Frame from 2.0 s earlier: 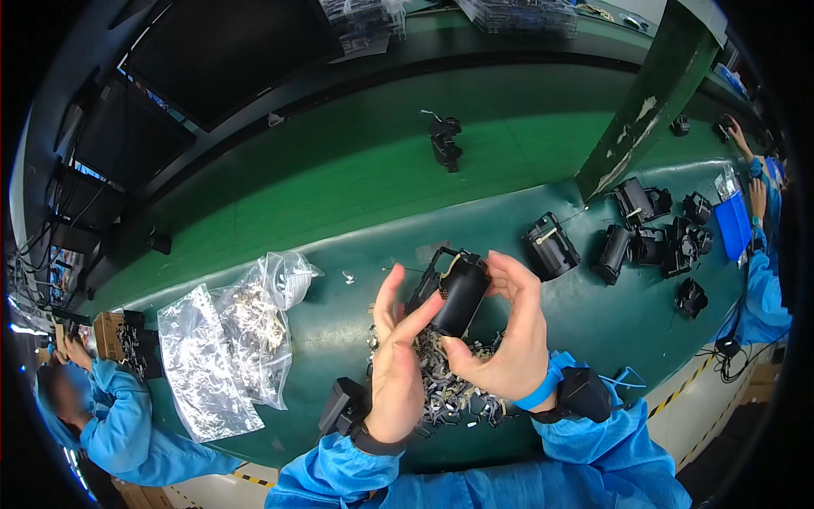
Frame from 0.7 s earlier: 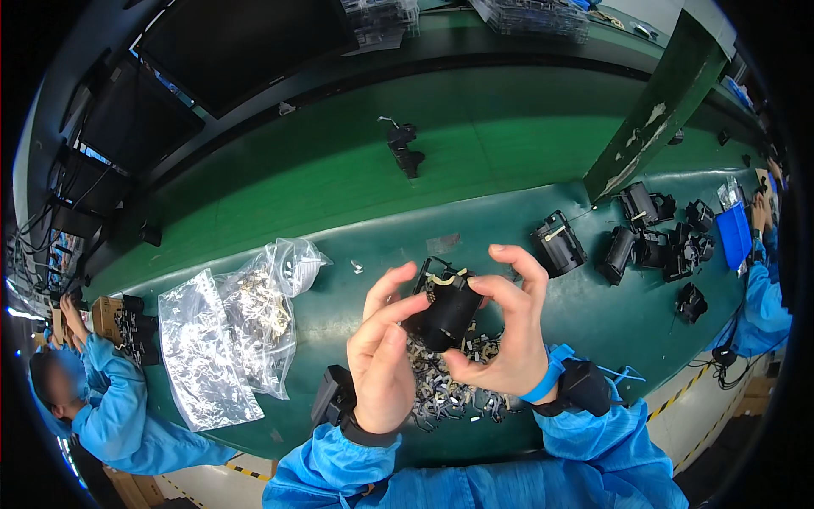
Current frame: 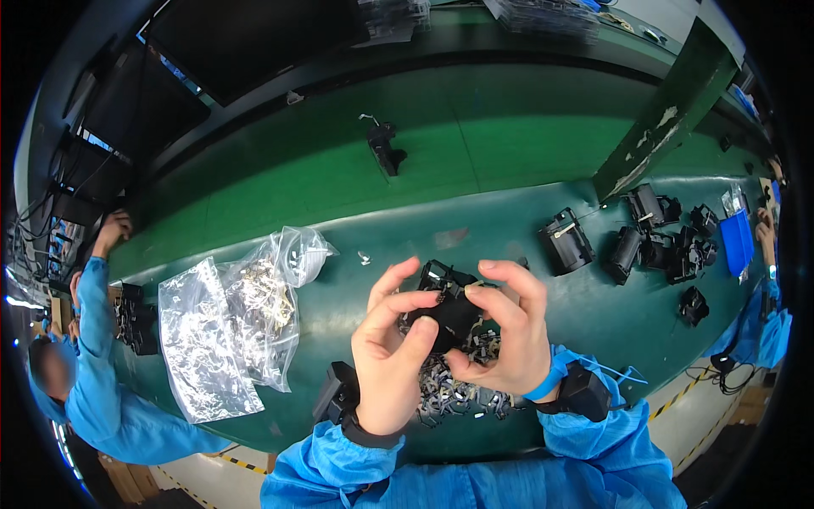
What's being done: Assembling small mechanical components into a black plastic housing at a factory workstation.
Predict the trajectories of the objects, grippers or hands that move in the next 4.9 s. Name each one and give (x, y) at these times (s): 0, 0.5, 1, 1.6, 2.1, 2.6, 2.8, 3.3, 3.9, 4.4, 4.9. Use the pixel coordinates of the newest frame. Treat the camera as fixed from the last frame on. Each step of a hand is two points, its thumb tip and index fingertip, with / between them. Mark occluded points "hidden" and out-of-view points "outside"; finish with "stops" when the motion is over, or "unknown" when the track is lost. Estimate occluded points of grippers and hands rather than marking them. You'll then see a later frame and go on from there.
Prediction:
black plastic housing: (444, 309) (427, 324) (446, 319) (443, 337) (440, 330) (445, 324) (450, 324) (448, 321) (454, 311) (452, 337) (409, 202)
thin flex cable: (455, 290) (448, 304) (465, 324) (454, 306) (449, 303) (454, 302) (456, 305) (455, 302) hidden hidden hidden
left hand: (435, 324)/(436, 299) (420, 304)/(421, 308) (451, 324)/(438, 319) (438, 306)/(443, 303) (444, 312)/(436, 316) (447, 313)/(443, 310) (446, 313)/(439, 312) (443, 316)/(437, 312) (440, 320)/(453, 301) (436, 330)/(442, 309) (387, 192)/(386, 188)
right hand: (453, 342)/(473, 281) (441, 354)/(438, 310) (482, 322)/(483, 317) (486, 317)/(472, 309) (459, 341)/(461, 306) (466, 333)/(473, 309) (467, 337)/(472, 306) (468, 339)/(472, 314) (465, 328)/(476, 284) (466, 350)/(471, 279) (480, 299)/(490, 256)

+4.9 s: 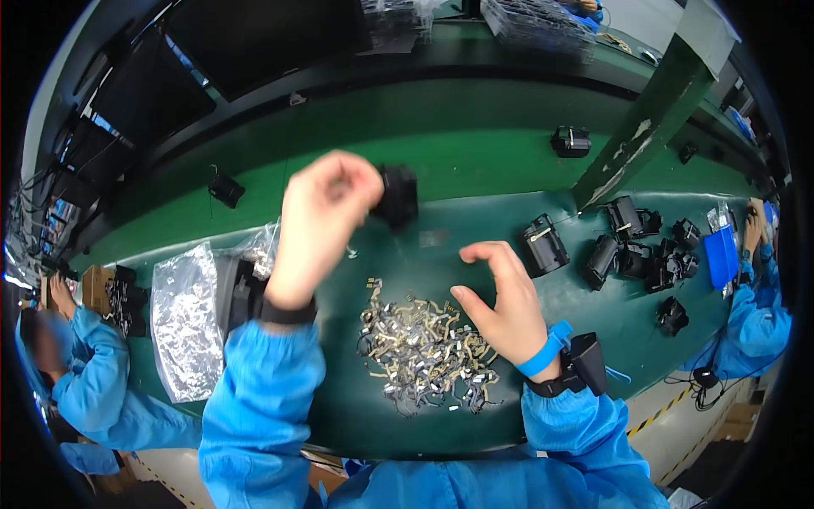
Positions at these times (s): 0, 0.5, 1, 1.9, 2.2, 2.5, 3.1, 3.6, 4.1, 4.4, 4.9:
black plastic housing: (394, 197) (350, 165) (304, 173) (187, 203) stops
black plastic housing: (571, 141) (571, 141) (571, 141) (571, 141) (571, 141) (571, 141) (571, 141) (571, 141) (571, 141) (571, 141) (425, 140)
thin flex cable: hidden (425, 295) (440, 298) (441, 305) (460, 305) (462, 294) (460, 312) (473, 288) (411, 272) (384, 290) (340, 257)
left hand: (376, 191)/(375, 187) (337, 156)/(332, 155) (313, 164)/(296, 146) (432, 314)/(431, 302) (424, 317)/(422, 304) (427, 321)/(431, 311) (424, 322)/(422, 312) (276, 259)/(272, 255) (378, 301)/(370, 285) (379, 305)/(372, 297) (329, 271)/(325, 261)
right hand: (458, 296)/(469, 256) (452, 321)/(450, 304) (454, 311)/(457, 301) (442, 304)/(446, 299) (438, 325)/(441, 315) (441, 317)/(441, 311) (443, 321)/(444, 315) (451, 306)/(455, 305) (414, 281)/(410, 293) (394, 273)/(393, 282) (413, 153)/(441, 124)

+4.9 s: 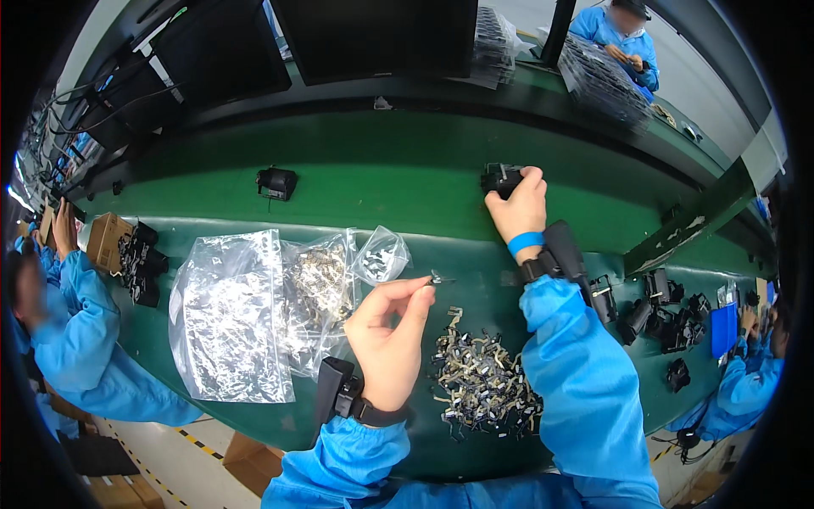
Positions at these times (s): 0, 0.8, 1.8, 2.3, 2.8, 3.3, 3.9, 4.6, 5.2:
black plastic housing: (504, 181) (511, 326) (563, 309) (558, 310) (538, 335) (525, 332) (520, 329) (537, 320) (538, 317)
thin flex cable: (438, 280) (459, 295) (530, 297) (519, 298) (474, 319) (486, 318) (481, 320) (515, 299) (523, 295)
left hand: (426, 292)/(422, 282) (470, 321)/(444, 283) (480, 360)/(516, 317) (481, 356)/(515, 323) (472, 323)/(453, 331) (488, 325)/(465, 330) (478, 326)/(461, 325) (499, 353)/(499, 307) (518, 372)/(515, 317)
right hand: (494, 191)/(524, 170) (493, 368)/(529, 292) (499, 350)/(559, 300) (496, 354)/(547, 298) (466, 376)/(511, 323) (479, 368)/(518, 316) (483, 368)/(511, 317) (484, 360)/(541, 293) (498, 356)/(530, 301)

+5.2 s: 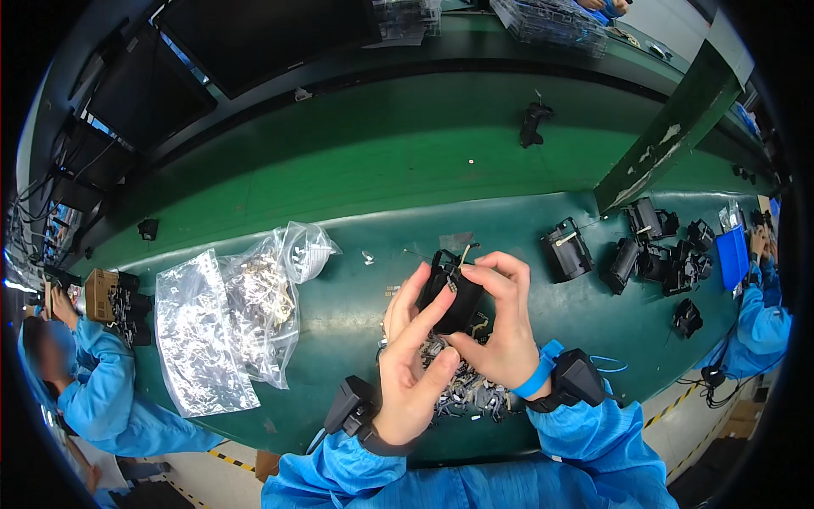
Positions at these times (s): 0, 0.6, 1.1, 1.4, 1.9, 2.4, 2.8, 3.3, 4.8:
black plastic housing: (453, 295) (472, 284) (462, 292) (461, 300) (442, 318) (455, 330) (445, 322) (447, 327) (454, 331)
thin flex cable: (460, 263) (471, 262) (466, 270) (467, 284) (457, 297) (465, 302) (461, 304) (470, 319) (447, 316)
left hand: (460, 356)/(453, 291) (404, 362)/(458, 286) (439, 351)/(445, 289) (449, 334)/(434, 297) (467, 335)/(423, 293) (474, 359)/(447, 303) (467, 346)/(441, 301) (457, 350)/(448, 313) (438, 325)/(432, 324)
right hand: (455, 333)/(468, 269) (476, 312)/(463, 272) (465, 323)/(457, 274) (463, 328)/(446, 286) (486, 324)/(490, 261) (496, 307)/(486, 301) (473, 334)/(472, 304) (481, 330)/(478, 317) (453, 349)/(463, 319)

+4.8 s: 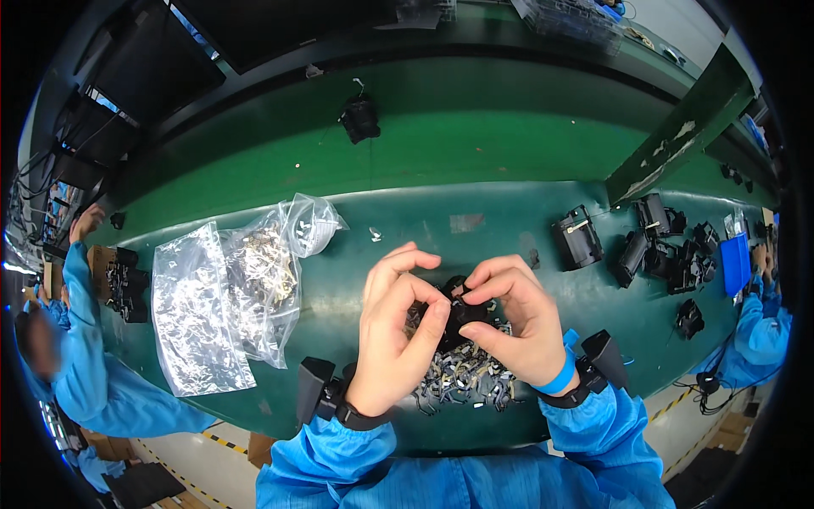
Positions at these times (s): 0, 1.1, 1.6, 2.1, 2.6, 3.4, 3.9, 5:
black plastic housing: (463, 313) (466, 309) (465, 314) (460, 310) (462, 312) (457, 317) (466, 318) (439, 118)
left hand: (446, 306)/(441, 305) (443, 307)/(436, 292) (439, 308)/(437, 307) (444, 314)/(440, 308) (446, 317)/(439, 311) (446, 320)/(439, 311) (446, 318)/(445, 311) (357, 259)/(358, 242)
right hand: (461, 331)/(472, 300) (470, 329)/(488, 301) (467, 336)/(487, 303) (468, 335)/(480, 306) (467, 337)/(483, 315) (467, 342)/(480, 316) (467, 345)/(480, 277) (441, 138)/(449, 71)

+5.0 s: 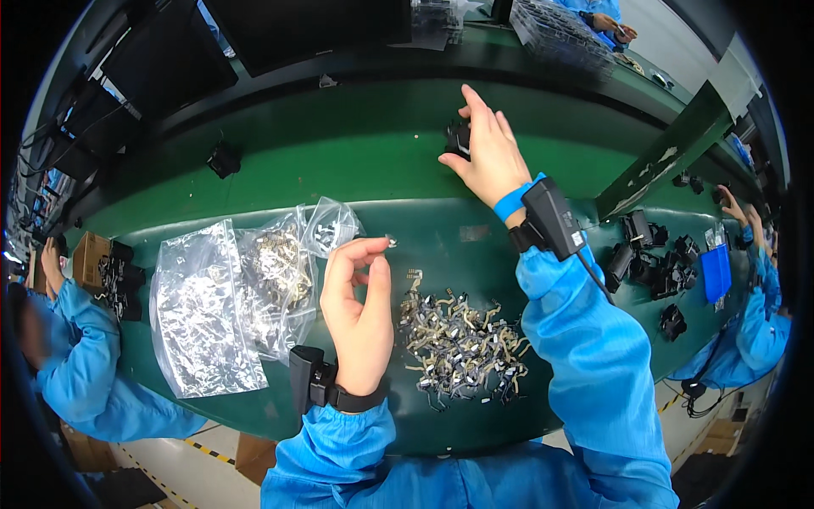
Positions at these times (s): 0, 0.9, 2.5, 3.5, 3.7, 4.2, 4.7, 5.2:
black plastic housing: (460, 137) (341, 156) stops
black plastic housing: hidden hidden hidden hidden hidden hidden (620, 166) (726, 216)
thin flex cable: hidden hidden (496, 271) (476, 302) (466, 295) (448, 300) (422, 294) (426, 276)
left hand: (381, 261)/(382, 246) (397, 266)/(391, 265) (376, 270)/(377, 262) (470, 321)/(480, 312) (466, 324)/(476, 319) (431, 307)/(427, 305) (418, 301)/(405, 295) (411, 278)/(407, 278)
right hand: (453, 155)/(466, 94) (472, 221)/(466, 196) (483, 300)/(490, 295) (492, 304)/(489, 309) (484, 308)/(475, 322) (630, 220)/(631, 218) (634, 173)/(640, 163) (736, 216)/(731, 204)

